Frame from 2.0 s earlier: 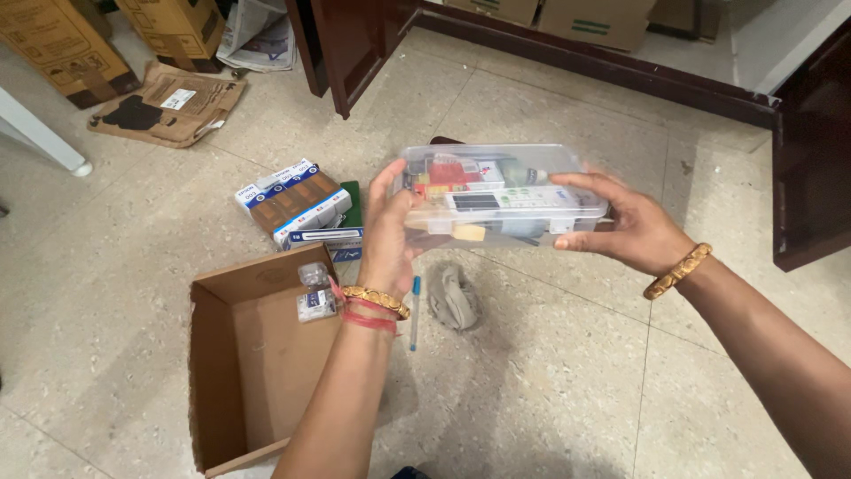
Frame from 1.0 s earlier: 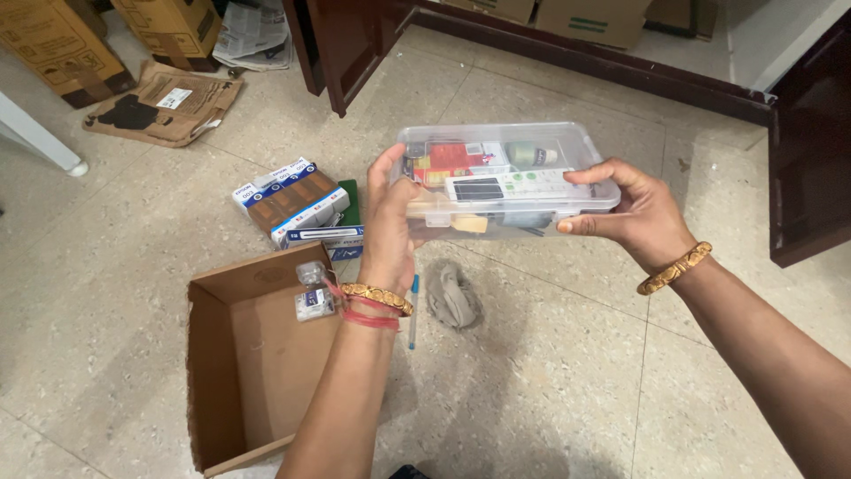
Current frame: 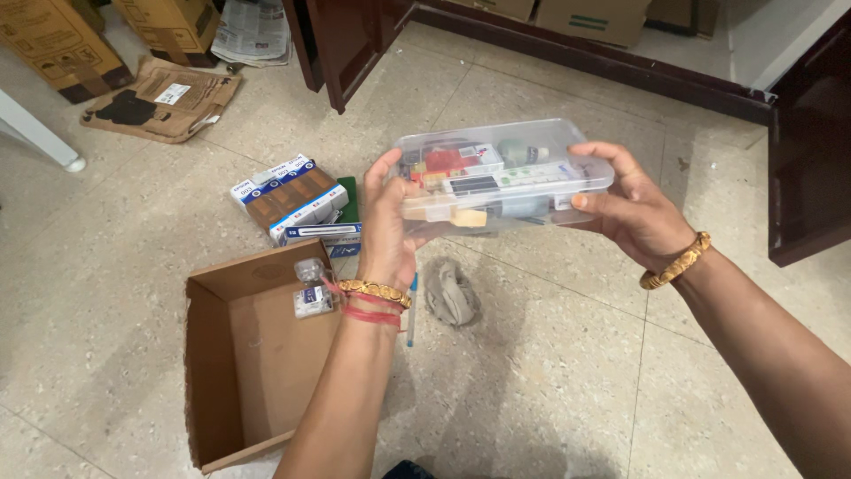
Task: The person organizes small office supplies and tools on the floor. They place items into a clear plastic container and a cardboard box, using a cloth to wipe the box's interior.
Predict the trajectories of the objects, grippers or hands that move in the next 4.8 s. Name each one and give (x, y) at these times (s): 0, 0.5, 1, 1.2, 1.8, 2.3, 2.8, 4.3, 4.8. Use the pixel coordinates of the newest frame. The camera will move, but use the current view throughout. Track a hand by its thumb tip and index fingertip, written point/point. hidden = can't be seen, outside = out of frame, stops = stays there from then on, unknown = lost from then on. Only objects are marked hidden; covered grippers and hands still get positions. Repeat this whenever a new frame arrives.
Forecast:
clear plastic container with supplies: (500, 176) (504, 172) (504, 172) (518, 183) (607, 241) (574, 233) stops
grey cloth: (451, 291) (451, 291) (451, 291) (451, 291) (451, 291) (451, 291) (441, 310) (321, 325) (325, 325)
small clear packs of pins: (312, 289) (312, 289) (312, 289) (312, 289) (312, 289) (312, 289) (312, 289) (309, 319) (311, 319)
left hand: (410, 190)/(398, 151) (412, 186)/(397, 145) (414, 190)/(400, 152) (452, 195)/(435, 148) (537, 228)/(522, 213) (520, 253)/(511, 242) (380, 234)/(380, 229) (290, 327)/(308, 293) (288, 327)/(297, 300)
right hand: (579, 202)/(573, 152) (570, 211)/(581, 178) (588, 195)/(589, 127) (600, 184)/(580, 180) (685, 243)/(671, 242) (645, 249)/(654, 244) (435, 312)/(426, 281) (313, 340)/(301, 309) (316, 336)/(307, 305)

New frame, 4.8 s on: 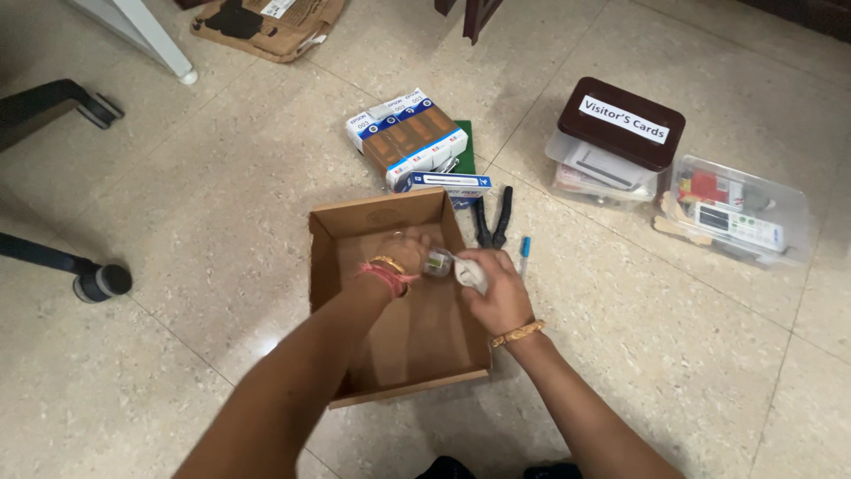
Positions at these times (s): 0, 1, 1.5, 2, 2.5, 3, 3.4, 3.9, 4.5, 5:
grey cloth: (469, 274) (631, 293) (378, 296) (350, 243) (382, 363) (403, 269) (348, 323) (302, 311) (298, 372) (236, 314)
open cardboard box: (399, 299) (399, 299) (393, 284) (389, 292) (399, 285) (393, 292) (344, 277) (316, 261) (316, 278) (307, 314)
small clear packs of pins: (436, 262) (570, 272) (539, 262) stops
left hand: (416, 267)/(425, 241) (564, 267)/(555, 237) (324, 255)/(288, 228) (316, 244)/(309, 206) (316, 247)/(316, 211) (315, 249)/(315, 210) (256, 223)/(254, 197) (225, 306)/(182, 286) (187, 266)/(188, 243) (206, 260)/(202, 250)
right hand: (468, 285)/(464, 252) (654, 279)/(647, 261) (373, 294)/(370, 281) (366, 244)/(350, 236) (389, 352)/(382, 346) (413, 276)/(407, 256) (344, 319)/(337, 301) (308, 312)/(296, 288) (298, 368)/(282, 353) (241, 325)/(226, 319)

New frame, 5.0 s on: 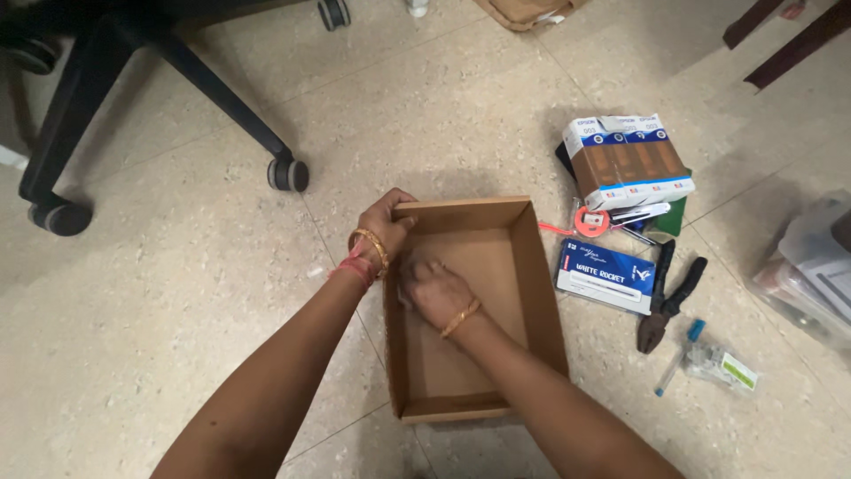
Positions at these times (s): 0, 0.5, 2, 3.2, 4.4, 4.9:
grey cloth: (410, 277) hidden (632, 307) (813, 309) (543, 317) (545, 312)
open cardboard box: (475, 309) (476, 319) (487, 237) stops
taped Epson ink pack: (628, 161) (628, 161) (625, 167) (627, 200) (475, 195) (466, 206)
left hand: (412, 219)/(412, 207) (409, 225)/(414, 208) (599, 164)/(592, 154) (655, 234)/(616, 196) (469, 213)/(468, 190) (471, 246)/(486, 220)
right hand: (415, 291)/(403, 280) (495, 270)/(494, 266) (660, 314)/(661, 297) (830, 318)/outside (550, 319)/(543, 293) (547, 316)/(545, 289)

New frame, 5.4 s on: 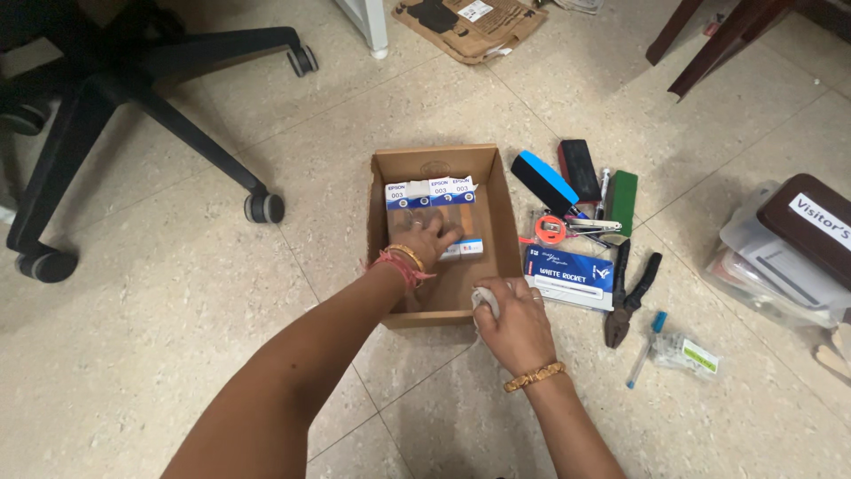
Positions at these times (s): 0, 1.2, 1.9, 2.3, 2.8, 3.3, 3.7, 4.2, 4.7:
grey cloth: (483, 303) (484, 304) (485, 304) (483, 303) (482, 304) (483, 303) (483, 299) (489, 310) (513, 273)
taped Epson ink pack: (433, 220) (433, 222) (439, 226) (440, 247) (437, 242) (430, 221) stops
left hand: (427, 274)/(457, 233) (433, 243)/(437, 230) (444, 248)/(429, 186) (418, 248)/(417, 210) (447, 281)/(467, 236) (426, 232)/(442, 210) (458, 268)/(483, 258) (460, 261)/(478, 238) (519, 242)/(518, 232)
right hand: (484, 307)/(483, 285) (483, 310)/(483, 290) (485, 311)/(482, 291) (481, 309)/(481, 288) (480, 310)/(480, 290) (480, 309)/(480, 289) (480, 307)/(480, 288) (489, 302)/(482, 282) (512, 271)/(528, 237)

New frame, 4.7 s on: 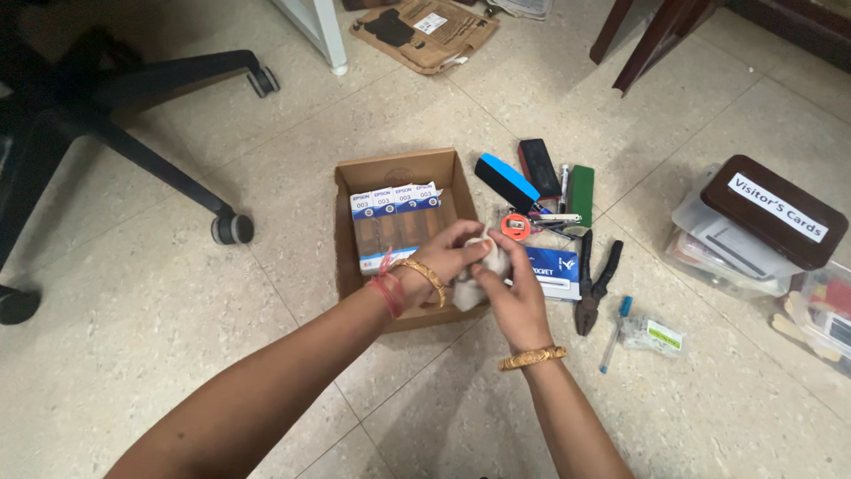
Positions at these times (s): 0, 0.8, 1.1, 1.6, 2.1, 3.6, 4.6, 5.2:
grey cloth: (479, 273) (604, 264) (592, 272) (570, 287) (545, 305) (461, 290) hidden (469, 251)
green whiteboard eraser: (581, 194) (581, 194) (581, 194) (581, 195) (539, 214) (433, 296) (410, 301) (410, 301)
blue whiteboard eraser with marker slots: (507, 182) (507, 182) (507, 182) (507, 182) (507, 182) (507, 182) (514, 176) (416, 241)
blue-capped white marker: (540, 210) (540, 210) (540, 210) (540, 210) (540, 210) (540, 210) hidden (473, 222)
left hand: (483, 242)/(483, 233) (502, 237)/(500, 233) (506, 241)/(505, 232) (494, 246)/(492, 239) (514, 213)/(509, 221) (397, 280)/(385, 269) (420, 240)/(421, 233) (403, 237)/(397, 231)
right hand: (476, 271)/(489, 236) (601, 201)/(614, 207) (580, 211)/(607, 224) (565, 222)/(600, 230) (551, 260)/(547, 257) (467, 290)/(456, 273) (535, 199)/(546, 187) (458, 254)/(456, 237)

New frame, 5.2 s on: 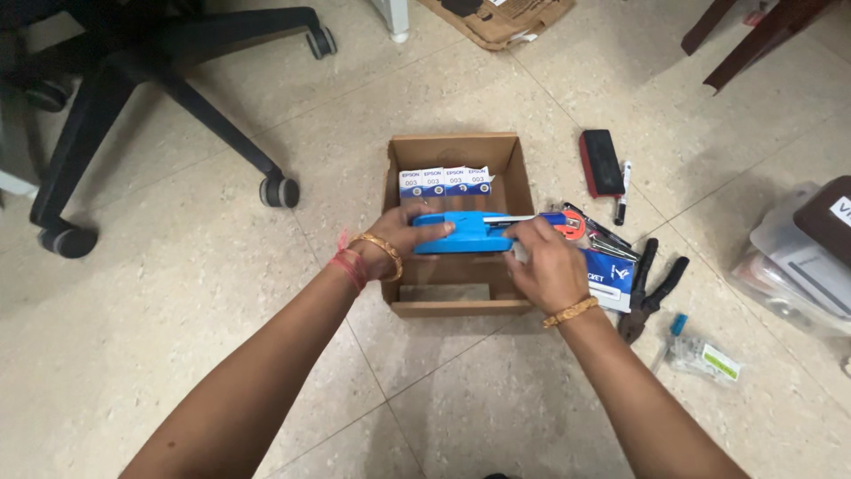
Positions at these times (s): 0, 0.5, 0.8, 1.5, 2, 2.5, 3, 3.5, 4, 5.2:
grey cloth: (519, 253) (531, 298) (548, 281) (625, 326) (661, 354) (638, 373) (631, 344) (595, 350) stops
blue whiteboard eraser with marker slots: (461, 233) (457, 244) (474, 253) (549, 305) (581, 341) (557, 330) (536, 291) (556, 247) (546, 238) (568, 318)
blue-capped white marker: (525, 220) (522, 228) (525, 244) (602, 273) (604, 303) (556, 309) (526, 279) (542, 242) (533, 235) (555, 301)
black-capped white marker: (624, 192) (624, 192) (624, 192) (624, 192) (624, 192) (624, 192) (624, 192) (624, 192) (650, 213) (663, 267)
left hand: (448, 228)/(442, 219) (437, 244)/(436, 230) (448, 251)/(456, 232) (532, 317)/(541, 282) (586, 342)/(584, 316) (571, 330)/(572, 300) (544, 276)/(544, 259) (552, 241)/(546, 221) (539, 238)/(534, 219) (565, 313)/(575, 282)
right hand: (504, 253)/(505, 235) (519, 280)/(533, 257) (540, 251)/(547, 230) (634, 279)/(633, 254) (665, 314)/(668, 291) (624, 341)/(633, 286) (629, 312)/(642, 293) (623, 242)/(627, 231) (665, 226)/(670, 224) (717, 255)/(724, 202)

